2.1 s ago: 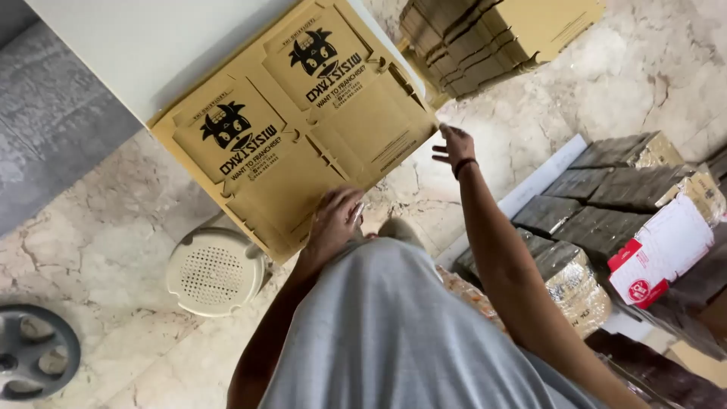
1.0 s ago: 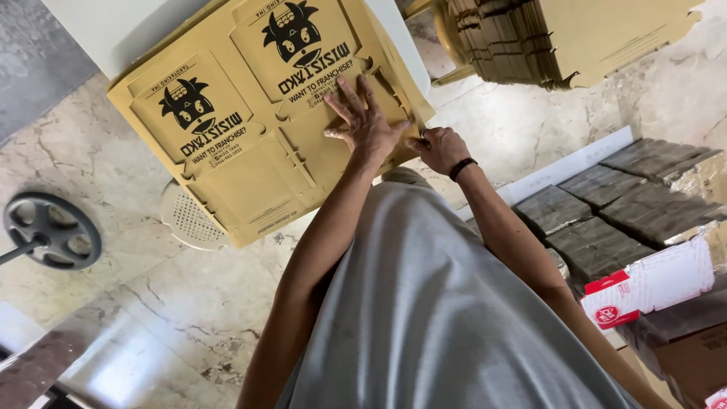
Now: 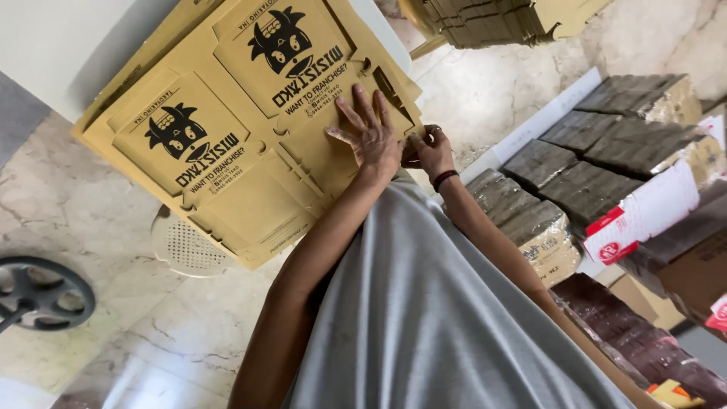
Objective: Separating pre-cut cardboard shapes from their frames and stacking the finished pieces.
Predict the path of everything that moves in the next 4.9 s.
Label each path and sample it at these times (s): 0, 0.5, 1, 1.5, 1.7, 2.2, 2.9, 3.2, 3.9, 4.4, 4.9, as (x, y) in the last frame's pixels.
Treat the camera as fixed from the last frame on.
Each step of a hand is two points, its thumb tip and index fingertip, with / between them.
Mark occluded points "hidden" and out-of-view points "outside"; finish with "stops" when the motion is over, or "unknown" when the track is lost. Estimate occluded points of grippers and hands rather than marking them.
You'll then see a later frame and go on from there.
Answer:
printed cardboard box cutout: (320, 105) (314, 94) (320, 90) (319, 91) (321, 87) (319, 103) (325, 112) (324, 109) (322, 105) (323, 103) (317, 91)
printed die-cut cardboard sheet frame: (261, 131) (253, 125) (261, 121) (264, 119) (264, 119) (265, 134) (270, 132) (272, 127) (276, 131) (276, 127) (264, 122)
left hand: (401, 145)/(376, 94) (411, 126)/(371, 77) (404, 130)/(373, 76) (394, 145)/(369, 74) (384, 120)/(370, 80) (337, 170)/(377, 148) (316, 161)/(369, 150) (330, 159)/(365, 132) (326, 170)/(364, 136) (345, 187)/(366, 133) (337, 149)/(361, 116)
right hand: (411, 134)/(417, 129) (411, 124)/(420, 123) (404, 125)/(425, 138) (408, 128)/(423, 152) (430, 109)/(422, 131) (357, 173)/(358, 192) (357, 180)/(350, 193) (333, 195)/(335, 212) (338, 181)/(334, 192) (338, 178)/(340, 183) (335, 185)/(335, 184)

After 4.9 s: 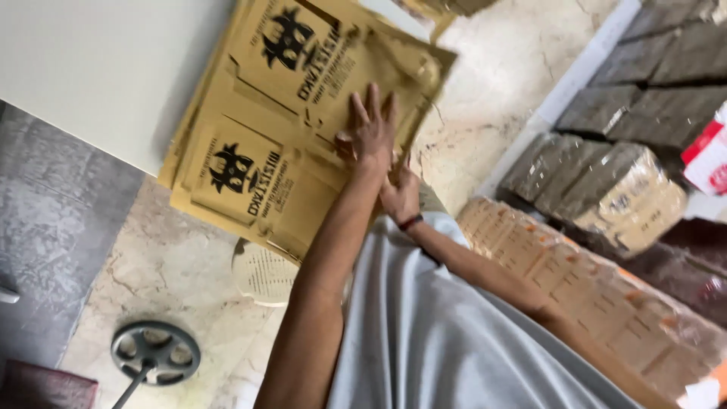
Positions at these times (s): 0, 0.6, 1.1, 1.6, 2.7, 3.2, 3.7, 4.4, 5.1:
printed cardboard box cutout: (346, 77) (343, 71) (349, 75) (351, 74) outside outside outside outside outside
printed die-cut cardboard sheet frame: (307, 127) (312, 119) (316, 125) (330, 117) (317, 124) (311, 139) (307, 149) (312, 134) (300, 130)
left hand: (379, 133)/(394, 93) (392, 127)/(389, 109) (440, 116)/(430, 98) (420, 128)/(406, 120) (442, 129)/(416, 98) unknown
right hand: (384, 169)/(385, 170) (419, 114)/(419, 124) (460, 66)/(452, 73) (447, 96)/(436, 111) outside outside outside (529, 23)/(538, 11) outside

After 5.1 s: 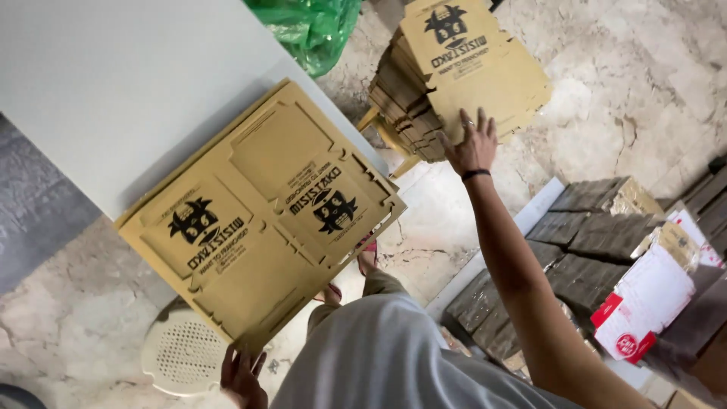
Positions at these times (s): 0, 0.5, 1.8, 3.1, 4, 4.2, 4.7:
printed cardboard box cutout: (474, 73) (479, 71) (477, 69) (480, 116) hidden hidden hidden
printed die-cut cardboard sheet frame: (264, 216) (258, 220) (265, 222) (278, 218) (278, 232) stops
left hand: (246, 349)/(239, 340) (245, 341)/(245, 339) (247, 349)/(241, 342) (256, 347)/(242, 345) (320, 272)/(266, 251) (308, 277)/(267, 253) (325, 283)/(285, 249)
right hand: (438, 133)/(463, 109) (478, 140)/(481, 127) (466, 133)/(475, 114) (380, 265)/(375, 265) (319, 292)/(317, 290) (319, 298)/(326, 293) (320, 285)/(316, 302)

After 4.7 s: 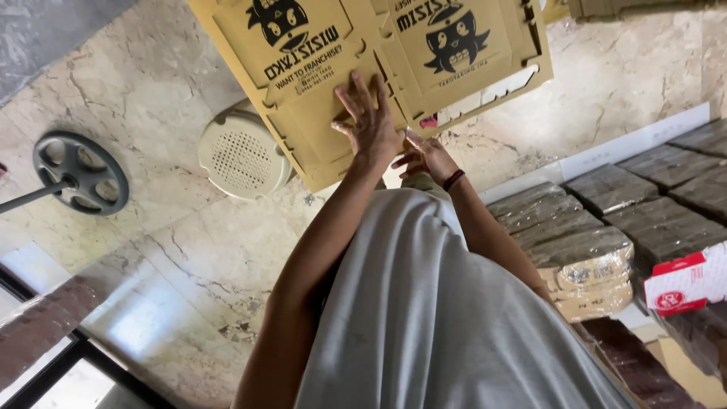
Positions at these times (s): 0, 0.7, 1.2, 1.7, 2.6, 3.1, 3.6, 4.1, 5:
printed die-cut cardboard sheet frame: (377, 48) (381, 58) (381, 53) (378, 57) (376, 53) (370, 53) (377, 52) (379, 63) (368, 85)
left hand: (404, 132)/(373, 74) (395, 146)/(383, 85) (402, 144)/(383, 85) (403, 146)/(384, 83) (370, 121)/(365, 64) (369, 144)/(362, 87) (373, 133)/(387, 87) (333, 152)/(361, 111) (343, 136)/(361, 123)
right hand: (405, 131)/(391, 149) (408, 143)/(416, 166) (404, 140)/(405, 160) (404, 147)/(406, 156) (400, 144)/(401, 142) (385, 142)/(386, 159) (381, 154)/(398, 179) (357, 174)/(357, 187) (313, 184)/(306, 194)

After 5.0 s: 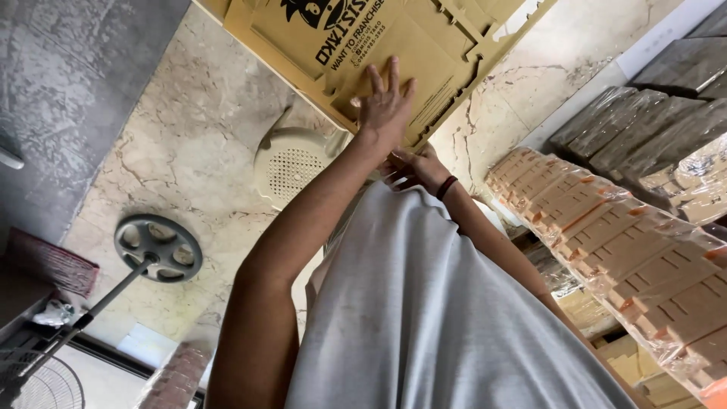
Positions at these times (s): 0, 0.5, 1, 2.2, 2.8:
printed die-cut cardboard sheet frame: (415, 23) (421, 24) (418, 23) (424, 9) outside
left hand: (399, 96)/(415, 73) (382, 108)/(421, 75) (388, 109)/(410, 57) (389, 107)/(414, 52) (380, 101)/(412, 54)
right hand: (393, 149)/(387, 165) (397, 133)/(386, 155) (395, 133)/(417, 136) (403, 131)/(396, 137) (401, 132)/(387, 153)

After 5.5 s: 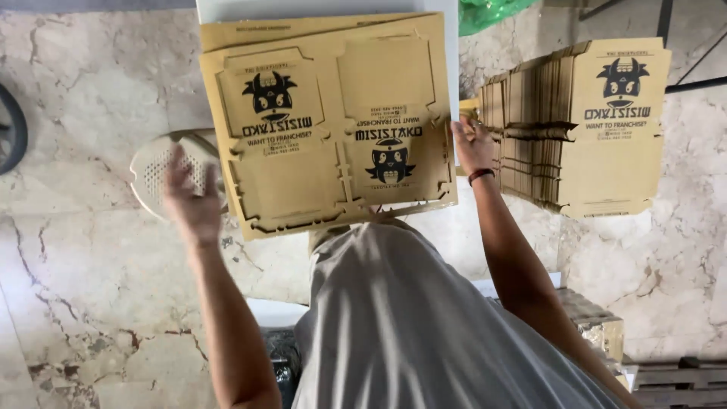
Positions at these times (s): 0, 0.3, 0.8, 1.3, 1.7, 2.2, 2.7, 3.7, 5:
printed die-cut cardboard sheet frame: (334, 130) (348, 127) (349, 127) (337, 127) (339, 130) (344, 127) (348, 130) (346, 124) (351, 123)
left hand: (186, 162)/(170, 144) (250, 186)/(237, 184) (259, 205)/(226, 193) (262, 201)/(220, 172) (235, 166)/(239, 122) (235, 161)/(239, 136) (233, 162)/(235, 133) (260, 188)/(230, 168) (253, 152)/(240, 150)
right hand: (456, 124)/(460, 129) (448, 126)/(455, 125) (445, 142)/(457, 98) (458, 135)/(443, 95) (458, 133)/(439, 106) (455, 132)/(440, 108) (459, 130)/(443, 109) stops

